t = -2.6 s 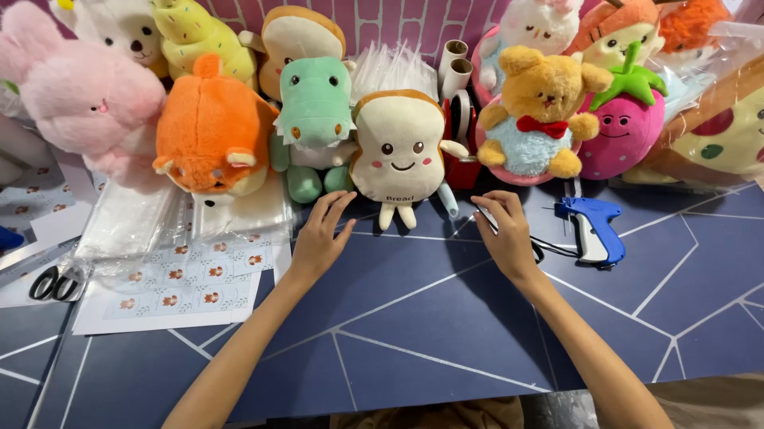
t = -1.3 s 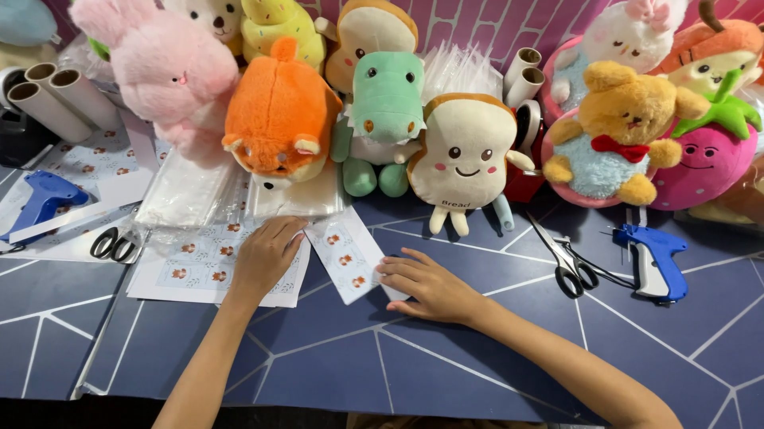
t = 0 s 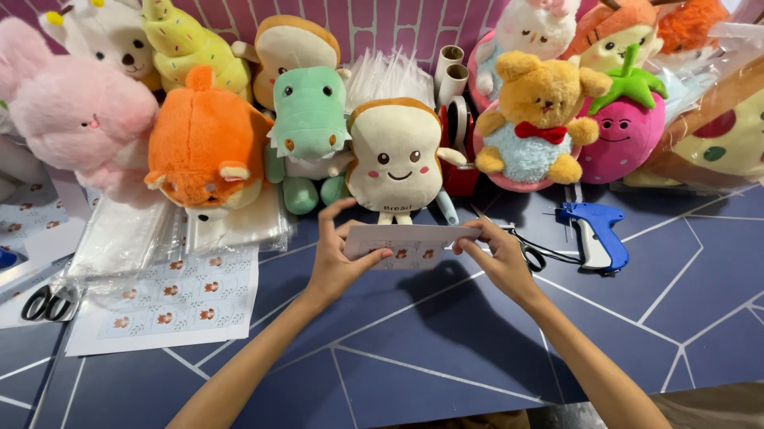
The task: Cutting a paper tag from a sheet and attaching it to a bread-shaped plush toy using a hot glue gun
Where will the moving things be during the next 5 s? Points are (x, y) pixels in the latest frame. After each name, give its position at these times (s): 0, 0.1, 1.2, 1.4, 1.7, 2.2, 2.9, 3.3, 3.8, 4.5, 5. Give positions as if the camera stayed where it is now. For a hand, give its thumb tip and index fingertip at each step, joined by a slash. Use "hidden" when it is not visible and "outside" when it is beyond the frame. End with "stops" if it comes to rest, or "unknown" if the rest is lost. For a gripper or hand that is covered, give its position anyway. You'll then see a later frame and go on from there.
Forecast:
printed paper strip of tags: (406, 244) (417, 234) (394, 136) (400, 128) (384, 124) (392, 133) stops
black-handled scissors: (523, 248) (523, 248) (510, 251) (504, 240) (458, 234) (418, 191) (422, 191) (424, 192) stops
left hand: (391, 257)/(354, 203) (371, 242)/(351, 195) (420, 166)/(410, 155) (423, 156)/(422, 158) (404, 154)/(402, 158) (417, 169)/(410, 193) (419, 166)/(415, 196) (418, 166)/(417, 193) (423, 172)/(416, 202) (423, 169)/(418, 187) (421, 167)/(420, 181)
right hand: (459, 241)/(455, 236) (469, 229)/(465, 224) (526, 266)/(530, 261) (518, 257)/(511, 263) (460, 267)/(451, 255) (410, 239)/(399, 205) (416, 239)/(401, 195) (421, 240)/(402, 193) (426, 240)/(404, 192) (426, 241)/(406, 205) (425, 242)/(408, 206)

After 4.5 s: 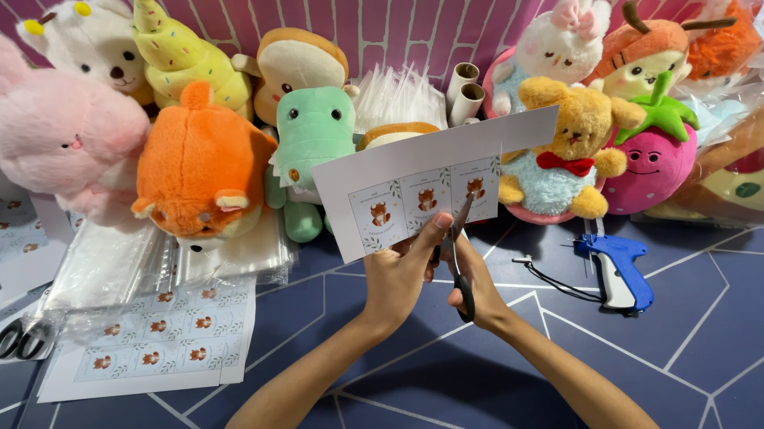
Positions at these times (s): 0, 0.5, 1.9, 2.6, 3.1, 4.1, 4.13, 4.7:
left hand: (448, 222)/(440, 238) (447, 220)/(442, 232) (441, 227)/(414, 198) (444, 216)/(409, 183) (441, 216)/(412, 186) (448, 228)/(417, 196) stops
right hand: (450, 306)/(422, 251) (448, 302)/(424, 251) (437, 289)/(436, 268) (429, 280)/(434, 268) (430, 278)/(436, 271) (433, 280)/(441, 276) stops

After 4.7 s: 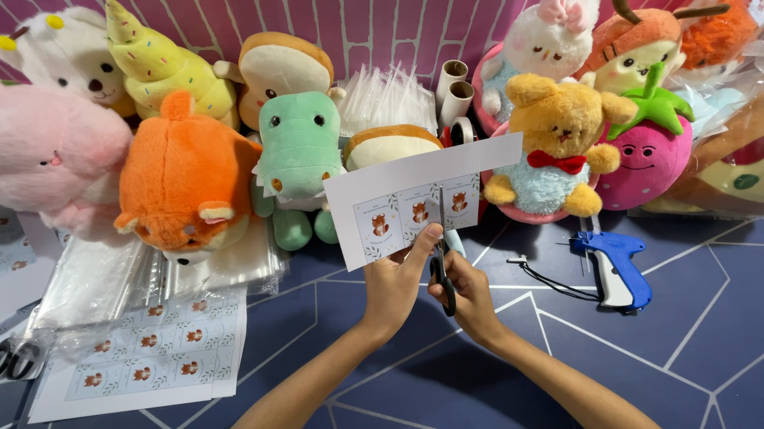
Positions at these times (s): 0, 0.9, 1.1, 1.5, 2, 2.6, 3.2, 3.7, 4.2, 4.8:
printed paper strip of tags: (414, 199) (415, 201) (416, 201) (422, 207) (430, 213) (430, 213) (429, 213) (403, 193) (329, 155) (413, 211)
black-handled scissors: (442, 255) (441, 253) (443, 255) (448, 257) (456, 256) (455, 255) (454, 251) (438, 248) (564, 185) (485, 184)
left hand: (434, 237)/(402, 205) (437, 233)/(408, 205) (439, 232)/(410, 204) (443, 244)/(412, 215) (450, 257)/(418, 226) (449, 251)/(416, 216) (452, 246)/(422, 213) (434, 220)/(419, 209) (372, 175)/(365, 166) (423, 244)/(406, 200)
right hand: (424, 284)/(434, 281) (423, 283)/(436, 283) (423, 286)/(437, 284) (426, 288)/(438, 284) (432, 286)/(443, 281) (433, 281)/(444, 280) (433, 277)/(447, 280) (423, 277)/(437, 279) (533, 216)/(510, 200) (441, 225)/(461, 219)

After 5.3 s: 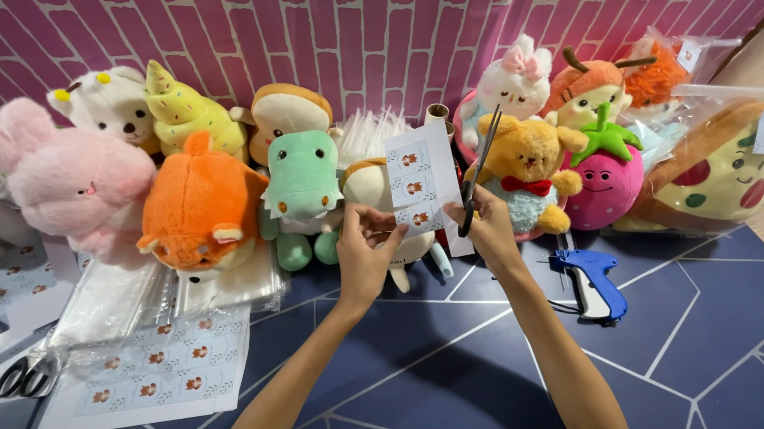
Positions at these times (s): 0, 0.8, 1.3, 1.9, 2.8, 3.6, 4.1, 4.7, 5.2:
printed paper strip of tags: (424, 179) (374, 171) (395, 179) (403, 191) (412, 194) stops
black-handled scissors: (474, 181) (459, 236) (445, 271) (439, 268) (445, 272) stops
left hand: (407, 226)/(380, 221) (379, 213)/(371, 199) (398, 226)/(392, 212) (408, 236)/(406, 219) (417, 244)/(414, 226) stops
right hand: (428, 201)/(447, 207) (449, 285)/(460, 276) (437, 298)/(447, 307) (438, 296)/(415, 285) (441, 302)/(417, 285) (442, 303)/(414, 281) (445, 303)/(417, 285) (444, 304)/(419, 291) (442, 306)/(422, 297)

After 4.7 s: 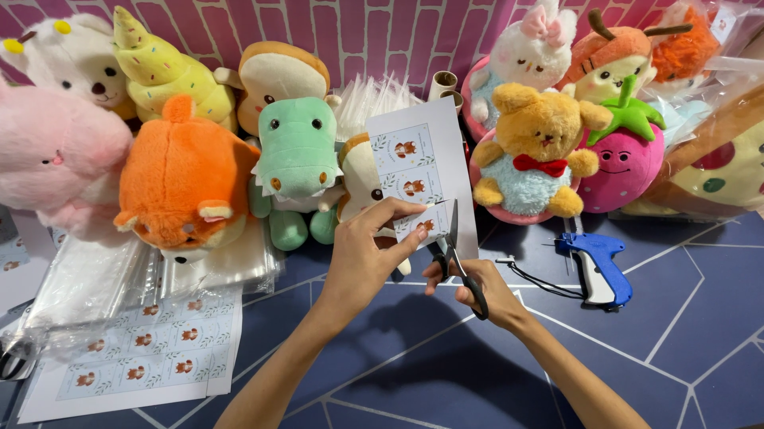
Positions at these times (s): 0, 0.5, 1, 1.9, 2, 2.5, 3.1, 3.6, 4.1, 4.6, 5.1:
right hand: (454, 294)/(424, 276) (451, 296)/(427, 282) (450, 296)/(432, 285) (449, 298)/(438, 289) (449, 299)/(438, 290) (446, 296)/(440, 290) (444, 295)/(441, 292) (444, 295)/(442, 293) (443, 292)/(446, 296) (440, 289)/(449, 300) (439, 287)/(449, 299)

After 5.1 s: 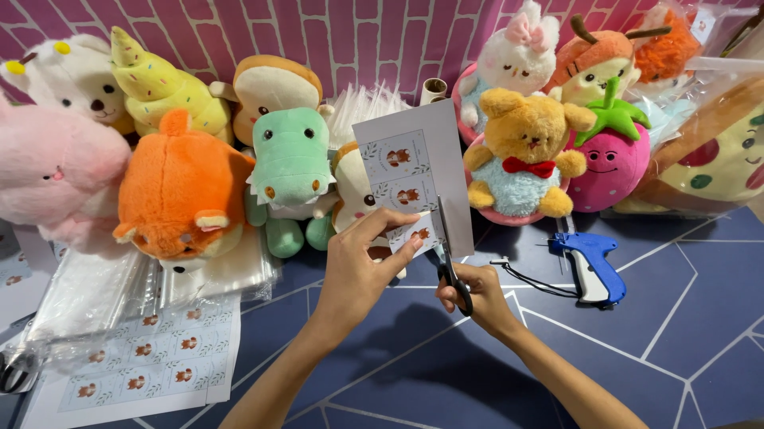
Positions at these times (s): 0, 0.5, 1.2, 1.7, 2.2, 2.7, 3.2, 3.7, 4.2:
printed paper strip of tags: (414, 167) (410, 204) (368, 227) (391, 236) (423, 265) (405, 278) (392, 285) (299, 310) (287, 311)
black-handled scissors: (448, 259) (451, 285) (513, 305) (524, 277) stops
small single paper tag: (412, 235) (404, 262) (366, 279) (382, 286) (403, 309) (339, 317) (338, 314) hidden hidden
left hand: (422, 239)/(416, 219) (409, 264)/(405, 241) (374, 278)/(365, 253) (384, 290)/(379, 265) (405, 314)/(405, 287) (336, 310)/(335, 292) (290, 297)/(285, 280) (223, 278)/(231, 275) (233, 292)/(224, 271)
right hand: (431, 288)/(442, 299) (440, 314)/(452, 332) (519, 350)/(523, 337) (553, 298)/(557, 274) (445, 277)/(440, 268) (433, 288)/(428, 276) (425, 293)/(419, 284) (319, 309)/(315, 294) (308, 311)/(309, 295)

